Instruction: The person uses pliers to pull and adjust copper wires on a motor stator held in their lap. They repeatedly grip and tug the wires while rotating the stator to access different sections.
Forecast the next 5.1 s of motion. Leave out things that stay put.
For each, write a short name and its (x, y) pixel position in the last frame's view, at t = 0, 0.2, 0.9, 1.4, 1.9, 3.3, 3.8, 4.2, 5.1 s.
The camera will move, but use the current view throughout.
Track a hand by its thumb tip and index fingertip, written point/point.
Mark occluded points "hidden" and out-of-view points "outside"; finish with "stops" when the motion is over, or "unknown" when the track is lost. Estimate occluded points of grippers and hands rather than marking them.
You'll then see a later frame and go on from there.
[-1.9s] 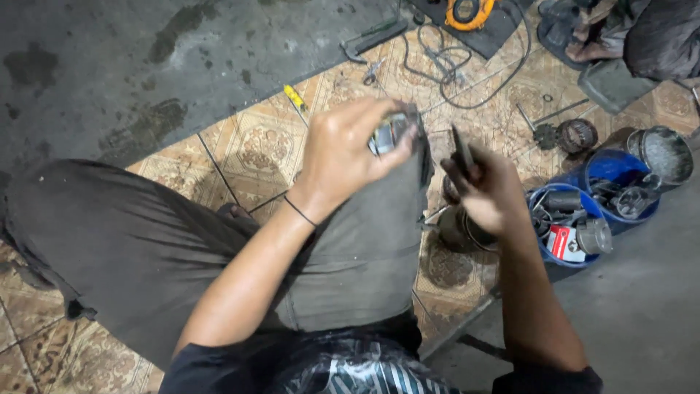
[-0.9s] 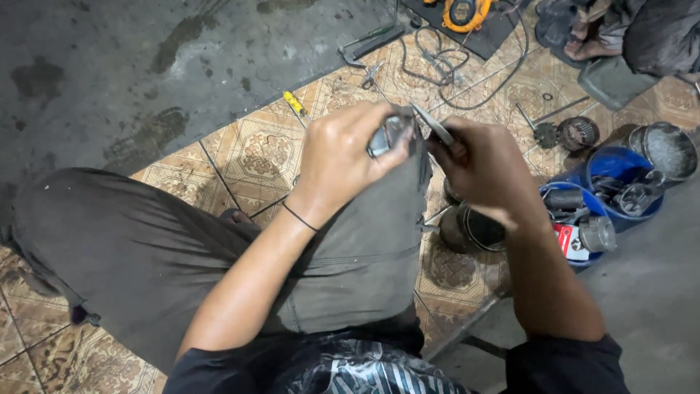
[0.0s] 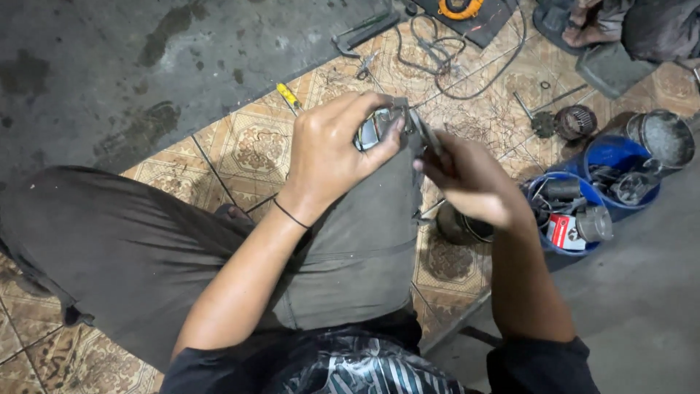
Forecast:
motor stator with copper windings: (383, 126) (389, 132) (387, 138) (384, 128) (391, 135) (382, 128) (385, 128) (381, 116) (394, 137)
orange-handled needle-nose pliers: (431, 142) (436, 131) (466, 151) (448, 171) (439, 132) (437, 145) (433, 134) (455, 107) (430, 159)
left hand: (403, 128)/(389, 110) (410, 132)/(394, 114) (409, 137)/(394, 117) (401, 129)/(389, 112) (408, 137)/(389, 119) (391, 130)/(379, 118) (398, 134)/(385, 119) (384, 116)/(375, 108) (414, 136)/(390, 122)
right hand: (419, 175)/(424, 164) (416, 154)/(433, 156) (447, 147)/(463, 162) (435, 189)/(430, 178) (419, 155)/(430, 152) (426, 170)/(440, 169) (412, 149)/(436, 158) (430, 128)/(437, 136) (410, 167)/(417, 169)

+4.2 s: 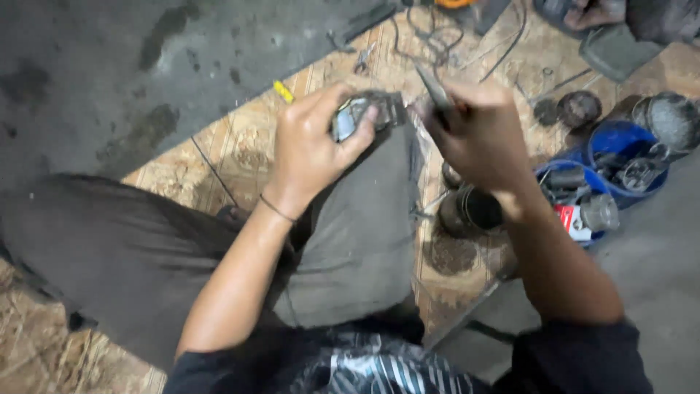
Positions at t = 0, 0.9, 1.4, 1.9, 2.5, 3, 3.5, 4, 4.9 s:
motor stator with copper windings: (366, 114) (381, 134) (380, 134) (378, 132) (351, 114) (339, 109) (298, 93) (275, 102) (232, 141)
orange-handled needle-nose pliers: (443, 101) (422, 154) (435, 98) (426, 141) (465, 160) (487, 126) (484, 151) (481, 172) (431, 174)
left hand: (370, 114)/(360, 106) (401, 132)/(376, 120) (397, 140)/(382, 124) (394, 137)/(375, 121) (366, 115)/(355, 102) (334, 84)/(335, 93) (265, 46)/(280, 45) (224, 48)/(247, 71) (199, 115)/(215, 121)
right hand: (419, 123)/(427, 130) (402, 164)/(410, 165) (404, 109)/(419, 125) (412, 164)/(417, 157) (458, 148)/(463, 158) (463, 123)/(473, 130) (422, 187)/(417, 179) (476, 153)/(488, 156) (432, 167)/(424, 160)

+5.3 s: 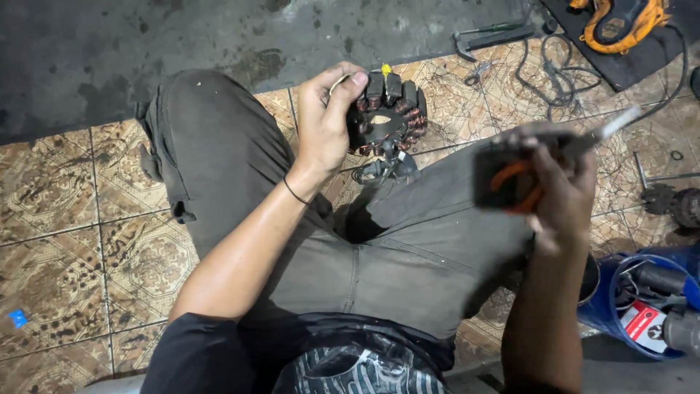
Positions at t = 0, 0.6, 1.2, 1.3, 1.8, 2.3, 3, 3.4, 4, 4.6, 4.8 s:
motor stator with copper windings: (383, 112) (322, 184) (282, 236) (278, 240) (277, 251) (295, 240) (316, 238) (326, 240) (347, 225) (363, 193) (371, 201)
orange-handled needle-nose pliers: (558, 160) (457, 100) (448, 114) (448, 116) (421, 160) (422, 251) (405, 259) (412, 270) (431, 256) (473, 241) (454, 232)
left hand: (363, 74)/(373, 83) (312, 126)/(341, 157) (272, 200)/(309, 228) (270, 204)/(308, 232) (268, 232)/(315, 251) (291, 228)/(340, 234) (309, 235)/(360, 224) (319, 243)/(360, 217) (360, 239)/(375, 220) (392, 198)/(379, 187) (393, 210)/(386, 197)
right hand: (537, 149)/(536, 135) (432, 113)/(437, 115) (429, 134)/(444, 134) (428, 136)/(445, 135) (410, 188)/(410, 177) (388, 269)/(372, 240) (381, 277)/(379, 254) (400, 280)/(402, 255) (417, 266)/(427, 261) (445, 248)/(474, 251) (425, 242)/(438, 231)

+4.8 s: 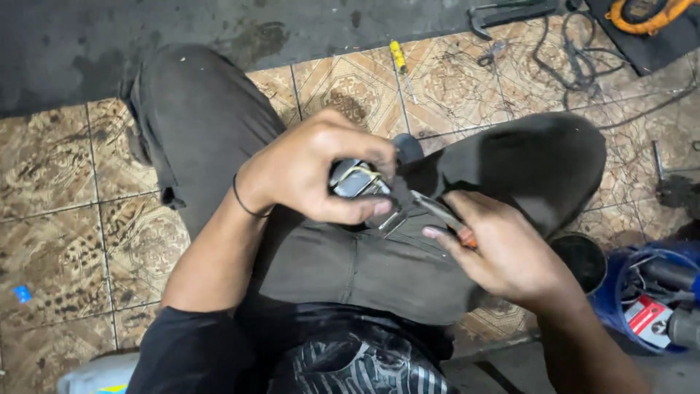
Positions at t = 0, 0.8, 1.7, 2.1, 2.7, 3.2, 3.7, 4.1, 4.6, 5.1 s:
motor stator with copper windings: (370, 195) (378, 211) (365, 157) (378, 187) (368, 210) (405, 185) (508, 130) (503, 130) (498, 134) (243, 189)
orange-handled needle-nose pliers: (458, 227) (440, 242) (682, 195) (456, 218) (443, 226) (480, 215) outside (603, 193) (571, 203) (426, 170)
left hand: (393, 206)/(386, 191) (396, 226)/(391, 199) (384, 146)/(377, 138) (391, 183)/(387, 174) (387, 217)/(385, 198) (430, 202)/(424, 173) (535, 131)/(530, 99) (529, 124)/(520, 75) (517, 140)/(519, 86) (276, 224)/(241, 166)
right hand: (427, 236)/(442, 224) (419, 243)/(433, 233) (625, 172)/(617, 184) (435, 226)/(432, 202) (432, 231)/(428, 201) (452, 216)/(474, 220) outside (581, 220)/(583, 175) (555, 212)/(570, 180) (420, 178)/(441, 156)

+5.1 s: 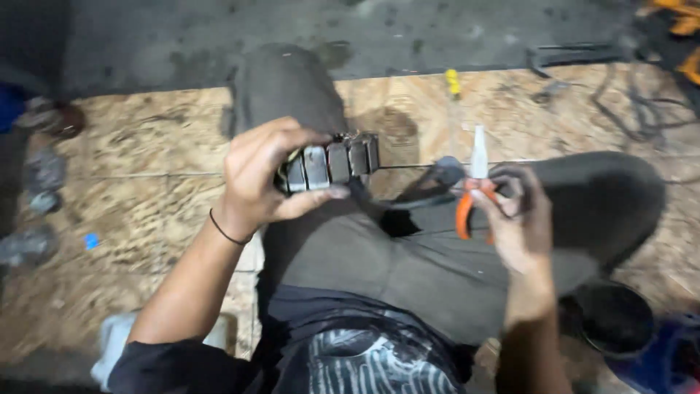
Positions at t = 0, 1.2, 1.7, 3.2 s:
motor stator with copper windings: (328, 162) (292, 211) (255, 188) (316, 222)
orange-handled needle-nose pliers: (478, 187) (374, 262) (332, 238) (380, 276)
left hand: (348, 196)/(330, 143) (292, 252)/(291, 235) (244, 232)/(221, 203) (316, 237)/(321, 235)
right hand: (471, 194)/(495, 176) (372, 278)/(366, 256) (326, 255)/(325, 227) (375, 292)/(377, 273)

